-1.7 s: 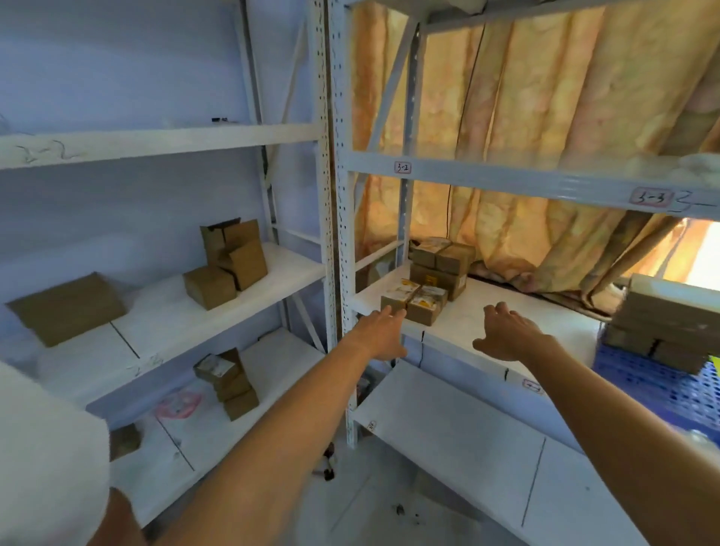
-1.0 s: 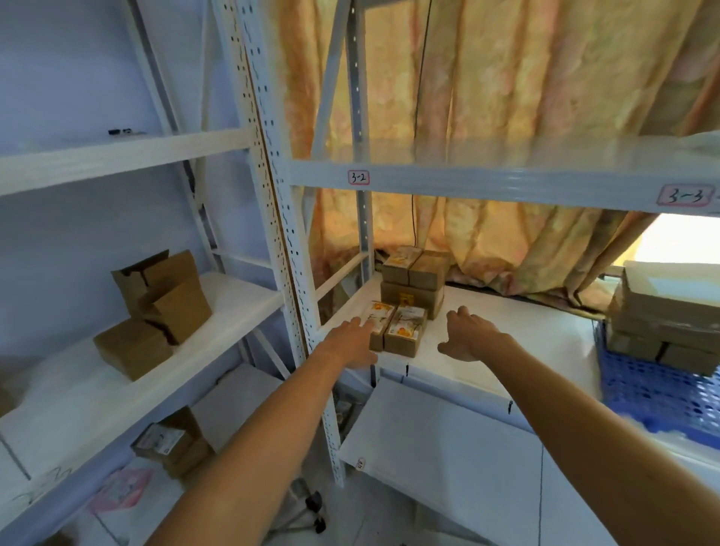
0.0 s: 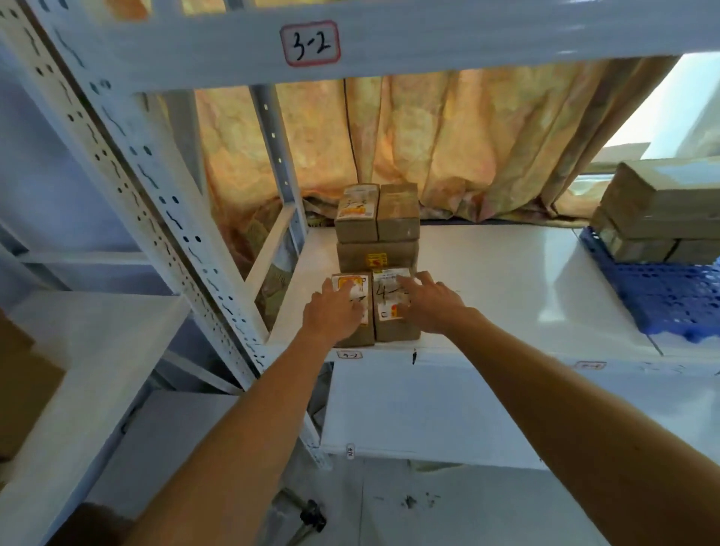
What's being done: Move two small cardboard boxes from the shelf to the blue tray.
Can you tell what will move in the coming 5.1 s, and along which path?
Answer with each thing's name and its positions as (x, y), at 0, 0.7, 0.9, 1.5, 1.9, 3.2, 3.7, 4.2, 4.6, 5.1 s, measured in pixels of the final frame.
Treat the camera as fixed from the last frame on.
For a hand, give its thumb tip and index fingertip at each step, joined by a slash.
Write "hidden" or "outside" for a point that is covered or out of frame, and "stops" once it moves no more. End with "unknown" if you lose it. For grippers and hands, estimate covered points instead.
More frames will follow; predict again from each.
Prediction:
small cardboard box with orange and white label: (356, 302) (350, 302) (354, 303) (350, 308) (355, 300) (515, 206) outside outside outside outside
small cardboard box with white label marked 4: (393, 302) (390, 297) (392, 296) (404, 288) (430, 280) outside outside outside outside outside
left hand: (360, 300)/(351, 282) (357, 309)/(353, 279) (352, 306)/(347, 280) (344, 288)/(335, 270) (374, 303)/(351, 280) (547, 231)/(529, 187) outside outside outside outside
right hand: (395, 309)/(398, 279) (374, 301)/(397, 275) (371, 300)/(400, 275) (383, 294)/(409, 265) (407, 284)/(425, 260) (682, 213)/(719, 191) outside outside outside outside

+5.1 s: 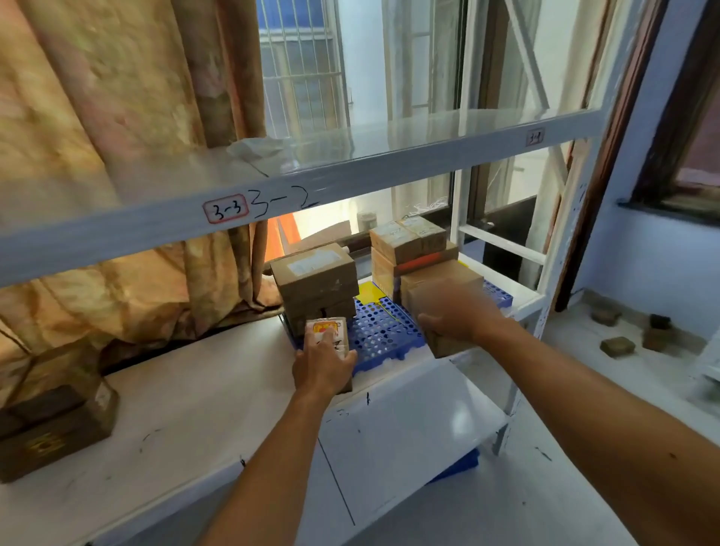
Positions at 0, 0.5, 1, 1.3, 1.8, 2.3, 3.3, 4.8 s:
small cardboard box with orange and white label: (328, 340) (321, 336) (313, 335) (319, 339) (318, 335) (319, 343) stops
small cardboard box with white label marked 4: (443, 321) (404, 311) (376, 299) (376, 308) (377, 311) (363, 320) (349, 329) (350, 330)
left hand: (355, 348)/(331, 326) (346, 341)/(324, 323) (339, 332)/(313, 322) (346, 334)/(319, 324) (345, 333)/(315, 322) (326, 324)/(301, 319) (296, 341)/(274, 334) (270, 375)/(215, 358)
right hand: (416, 311)/(426, 285) (384, 306)/(391, 286) (366, 299)/(373, 283) (369, 308)/(374, 290) (369, 312)/(374, 297) (354, 320)/(361, 303) (350, 325)/(351, 312) (365, 336)/(360, 321)

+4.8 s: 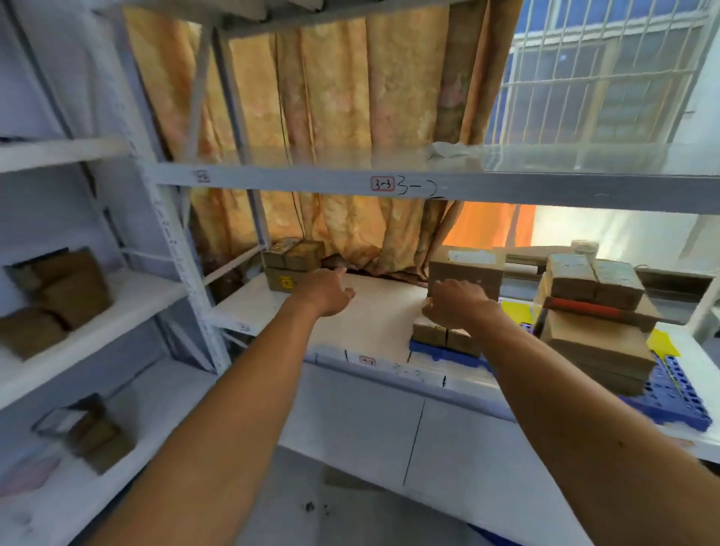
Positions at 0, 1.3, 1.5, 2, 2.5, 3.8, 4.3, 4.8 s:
small plain taped cardboard box: (305, 256) (305, 256) (305, 256) (305, 256) (305, 256) (320, 259) (326, 251) (348, 258)
left hand: (355, 287)/(341, 265) (171, 288)/(173, 270) (187, 275)/(192, 255) (238, 250)/(243, 242) (258, 261)/(265, 239) (260, 250)/(260, 244) (277, 238)/(278, 233) (293, 251)/(293, 243)
right hand: (426, 304)/(436, 296) (245, 279)/(257, 252) (253, 264)/(264, 239) (281, 264)/(289, 238) (286, 265)/(296, 246) (292, 248)/(315, 245) (294, 242)/(320, 236) (317, 249)/(338, 243)

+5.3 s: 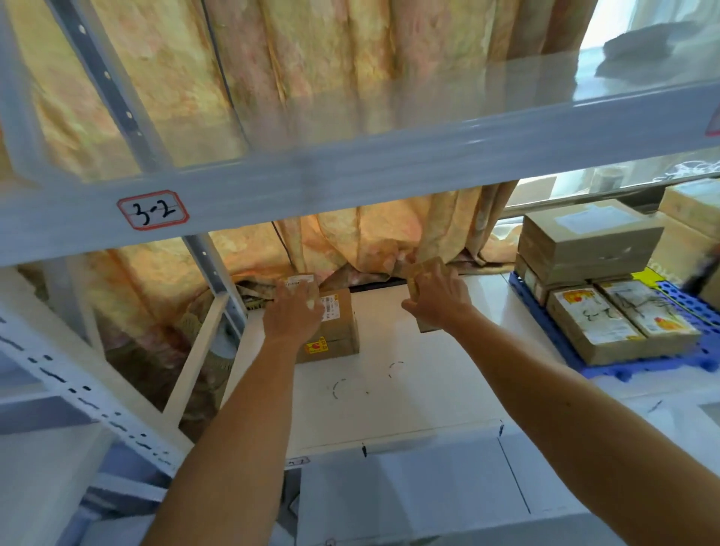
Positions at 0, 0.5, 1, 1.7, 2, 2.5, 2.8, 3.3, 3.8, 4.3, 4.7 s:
small cardboard box with label marked 3-2: (299, 301) (286, 311) (314, 364) (530, 413) outside outside outside outside outside outside outside
small plain taped cardboard box: (426, 293) (417, 305) (489, 356) outside outside outside outside outside outside outside outside
left hand: (318, 298)/(307, 284) (314, 314)/(298, 286) (350, 369)/(315, 330) (600, 451)/(533, 368) outside outside outside outside outside outside outside
right hand: (404, 298)/(417, 264) (400, 319)/(409, 288) (453, 367)/(472, 314) outside outside outside outside outside outside outside outside

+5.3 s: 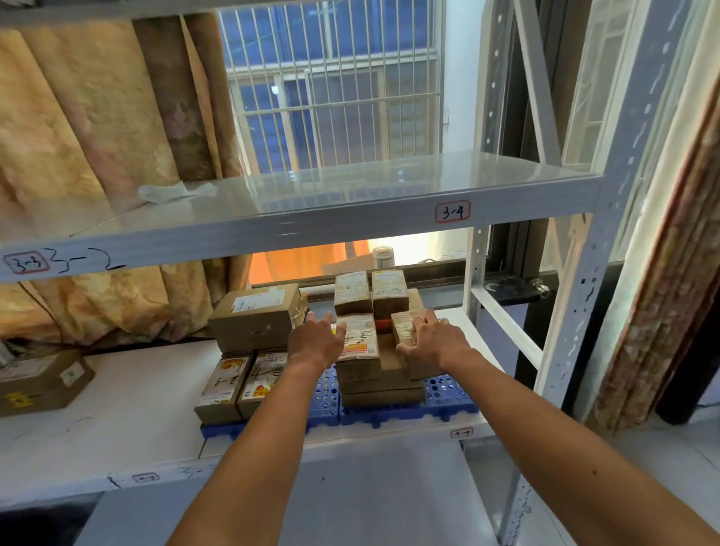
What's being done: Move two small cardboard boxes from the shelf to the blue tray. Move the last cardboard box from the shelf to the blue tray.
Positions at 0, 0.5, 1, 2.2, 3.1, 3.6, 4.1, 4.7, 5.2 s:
small plain taped cardboard box: (413, 338) (401, 342) stops
left hand: (344, 321)/(330, 312) (307, 326)/(295, 318) (312, 329)/(300, 318) (63, 445)/(52, 415) outside outside outside outside outside
right hand: (396, 344)/(414, 321) (385, 339)/(397, 331) (382, 335)/(395, 322) (215, 400)/(233, 361) outside outside outside/(14, 373) (20, 390)/(45, 345) (16, 404)/(55, 350)

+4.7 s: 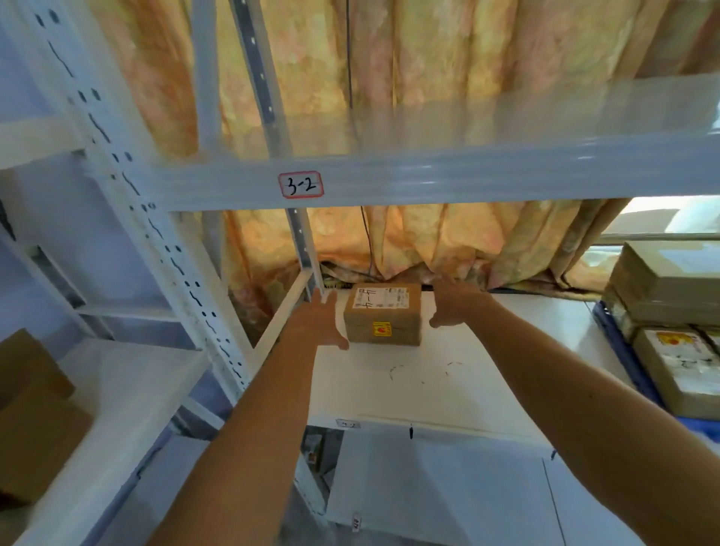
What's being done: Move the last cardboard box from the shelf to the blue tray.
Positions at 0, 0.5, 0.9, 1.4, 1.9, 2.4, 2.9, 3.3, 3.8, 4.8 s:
wider cardboard box with yellow sticker: (384, 313) (384, 312) (385, 314) (387, 316) (390, 340) (403, 368) (538, 464) outside outside outside
left hand: (349, 348)/(336, 288) (359, 341)/(349, 286) (375, 332)/(374, 276) (372, 335)/(372, 280) (373, 355)/(372, 300) (380, 391)/(384, 322) (517, 521)/(525, 394) outside outside outside
right hand: (431, 323)/(434, 276) (408, 336)/(416, 282) (394, 329)/(399, 279) (400, 335)/(402, 279) (403, 358)/(408, 299) (419, 400)/(424, 328) (581, 544)/(591, 418) outside outside outside

